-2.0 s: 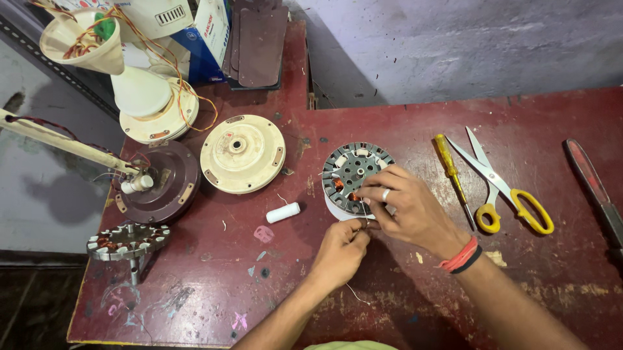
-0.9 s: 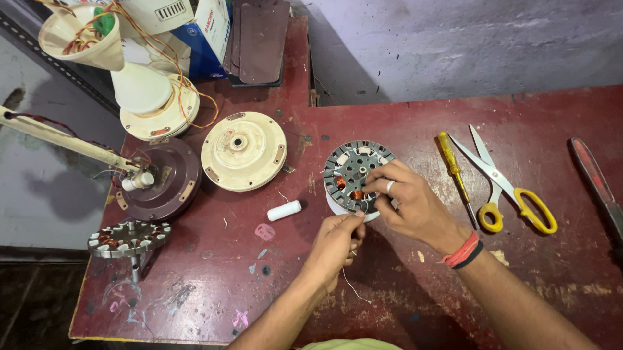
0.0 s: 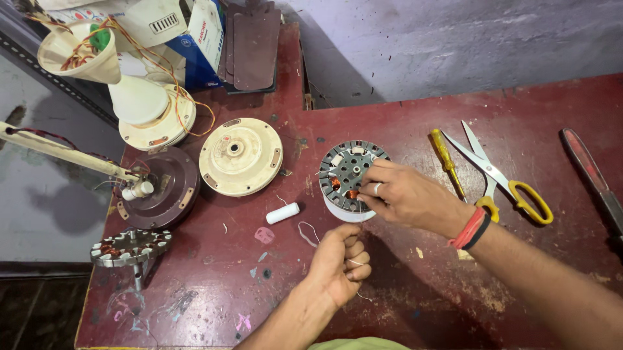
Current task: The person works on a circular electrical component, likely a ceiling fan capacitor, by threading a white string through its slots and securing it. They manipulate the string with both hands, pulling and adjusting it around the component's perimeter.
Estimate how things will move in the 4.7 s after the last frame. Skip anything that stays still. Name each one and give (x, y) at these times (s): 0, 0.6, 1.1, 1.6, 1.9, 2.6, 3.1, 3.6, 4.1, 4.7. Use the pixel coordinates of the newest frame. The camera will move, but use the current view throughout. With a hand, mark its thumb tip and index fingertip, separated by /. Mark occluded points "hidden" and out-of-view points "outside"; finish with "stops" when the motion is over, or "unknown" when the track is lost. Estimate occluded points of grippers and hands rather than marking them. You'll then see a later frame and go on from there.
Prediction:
white string: (313, 233) (315, 240) (338, 259) (345, 248) (371, 230) (356, 229) (355, 229) (365, 219) (371, 225) (356, 230)
left hand: (356, 227)/(339, 243) (358, 225)/(344, 242) (336, 207)/(341, 184) (350, 199)/(357, 187) (353, 200)/(356, 190) (354, 201)/(357, 190) (353, 204)/(366, 190) (353, 199)/(352, 188) (354, 200)/(360, 189) (354, 197)/(353, 185)
right hand: (362, 202)/(365, 197) (369, 196)/(357, 189) (390, 202)/(384, 193) (359, 225)/(349, 231) (376, 245)/(366, 247) (399, 214)/(382, 217) (382, 220)/(368, 224) (366, 229)/(358, 222) (379, 233)/(377, 235) (352, 233)/(352, 242)

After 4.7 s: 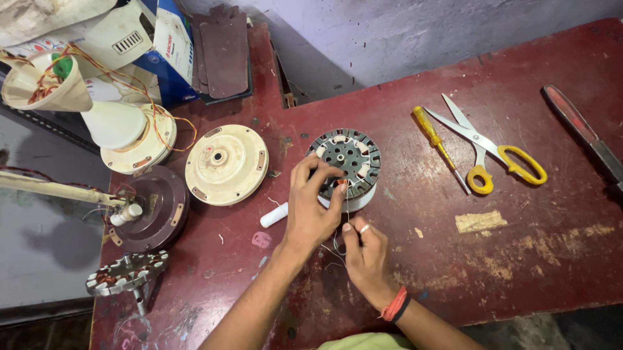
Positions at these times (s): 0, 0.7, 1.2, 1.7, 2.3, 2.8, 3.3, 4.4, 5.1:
white string: (348, 220) (347, 221) (361, 237) (372, 240) (350, 260) (364, 259) (246, 252) (320, 221) (336, 216)
left hand: (343, 187)/(341, 175) (341, 190)/(347, 179) (352, 206)/(358, 187) (401, 303)/(392, 294) (367, 342)/(357, 337) outside/(337, 345) outside/(25, 259) (296, 192)/(330, 190) (325, 219)/(322, 206)
right hand: (348, 224)/(349, 233) (348, 230)/(344, 227) (367, 243)/(369, 220) (418, 258)/(411, 264) (518, 182)/(519, 182) (377, 233)/(368, 241) (392, 223)/(384, 232) (338, 223)/(341, 214) (379, 221)/(360, 205)

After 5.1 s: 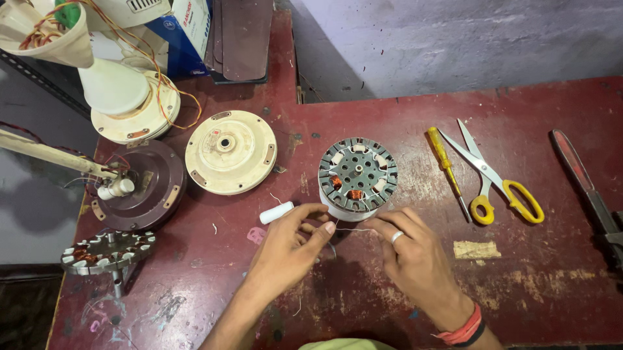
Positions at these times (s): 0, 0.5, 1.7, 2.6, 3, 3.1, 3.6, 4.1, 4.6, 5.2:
white string: (350, 229) (352, 225) (344, 220) (357, 223) (359, 247) (355, 249) (365, 242) (367, 258) (372, 267) (351, 252)
left hand: (331, 227)/(326, 212) (332, 228)/(326, 213) (347, 196)/(346, 183) (356, 172)/(359, 168) (353, 161)/(355, 161) (353, 153)/(354, 155) (356, 272)/(354, 283) (340, 240)/(334, 240) (358, 308)/(370, 314) (343, 242)/(343, 238)
right hand: (383, 237)/(369, 219) (387, 213)/(377, 210) (369, 222)/(373, 211) (352, 235)/(359, 224) (358, 252)/(343, 250) (348, 253)/(336, 251) (365, 224)/(348, 230) (368, 299)/(371, 296) (363, 279)/(349, 280) (356, 255)/(342, 254)

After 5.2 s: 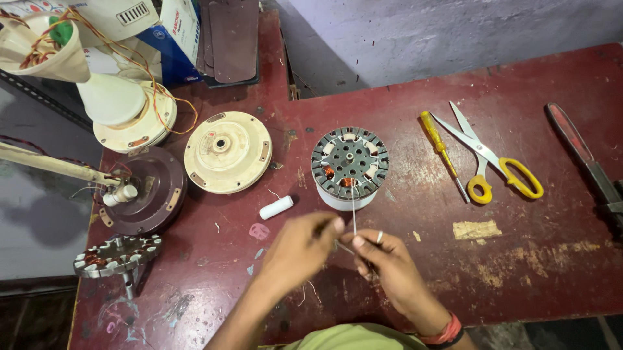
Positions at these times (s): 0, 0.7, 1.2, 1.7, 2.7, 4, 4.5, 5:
white string: (350, 241) (344, 212) (343, 214) (345, 212) (348, 207) stops
left hand: (341, 231)/(342, 228) (347, 220)/(349, 223) (346, 221)/(346, 217) (345, 220)/(346, 217) (344, 212)/(347, 213) (339, 209)/(341, 209) stops
right hand: (357, 244)/(343, 244) (360, 205)/(355, 206) (362, 197)/(360, 204) (364, 198)/(363, 209) (357, 204)/(357, 209) (355, 207)/(353, 209) (354, 207)/(353, 205) (355, 204)/(355, 201)

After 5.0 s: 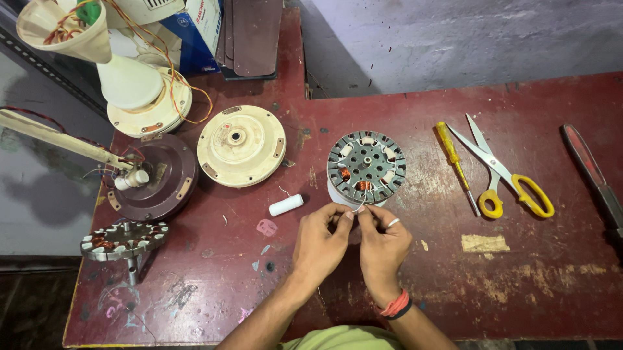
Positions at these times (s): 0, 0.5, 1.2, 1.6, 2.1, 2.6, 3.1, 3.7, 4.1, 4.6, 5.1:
white string: (357, 210) (359, 214) (368, 214) (370, 217) (371, 214) (365, 224) (361, 233) (358, 230) (395, 218) (365, 231) (356, 232)
left hand: (349, 213)/(351, 213) (351, 221)/(359, 211) (356, 220)/(367, 216) (364, 253)/(374, 249) (350, 216)/(352, 201) (362, 200)/(364, 184) (362, 196)/(363, 182) (362, 193)/(363, 181) (362, 196)/(365, 185) stops
right hand: (364, 209)/(363, 207) (371, 213)/(372, 212) (380, 214)/(376, 211) (370, 214)/(360, 216) (369, 220)/(358, 216) (364, 230)/(357, 228) (361, 254)/(359, 246) (356, 253)/(347, 244) (414, 227)/(416, 223) (363, 236)/(370, 247) (353, 238)/(361, 250)

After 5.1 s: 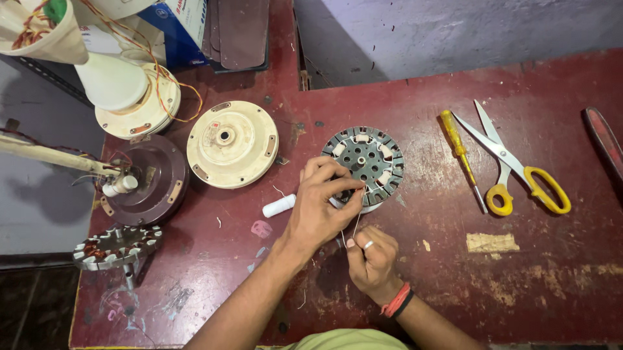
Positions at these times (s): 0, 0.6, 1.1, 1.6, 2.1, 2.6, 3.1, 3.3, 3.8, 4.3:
white string: (354, 231) (364, 220) (365, 221) (368, 216) (361, 193) (373, 182) (380, 194) (374, 185) (367, 181) (374, 178)
left hand: (360, 197)/(361, 184) (361, 194)/(363, 176) (357, 205)/(360, 181) (353, 197)/(353, 174) (347, 174)/(344, 153) (370, 195)/(364, 189) (369, 202)/(370, 177) (356, 181)/(353, 180) (364, 173)/(371, 167) (369, 178)/(377, 167)
right hand: (352, 237)/(361, 249) (358, 221)/(361, 229) (365, 231)/(358, 232) (369, 229)/(365, 240) (360, 201)/(361, 212) (378, 180)/(375, 195) (385, 176)/(384, 193) (375, 187)/(374, 203) (365, 210)/(364, 207) (398, 174)/(401, 166)

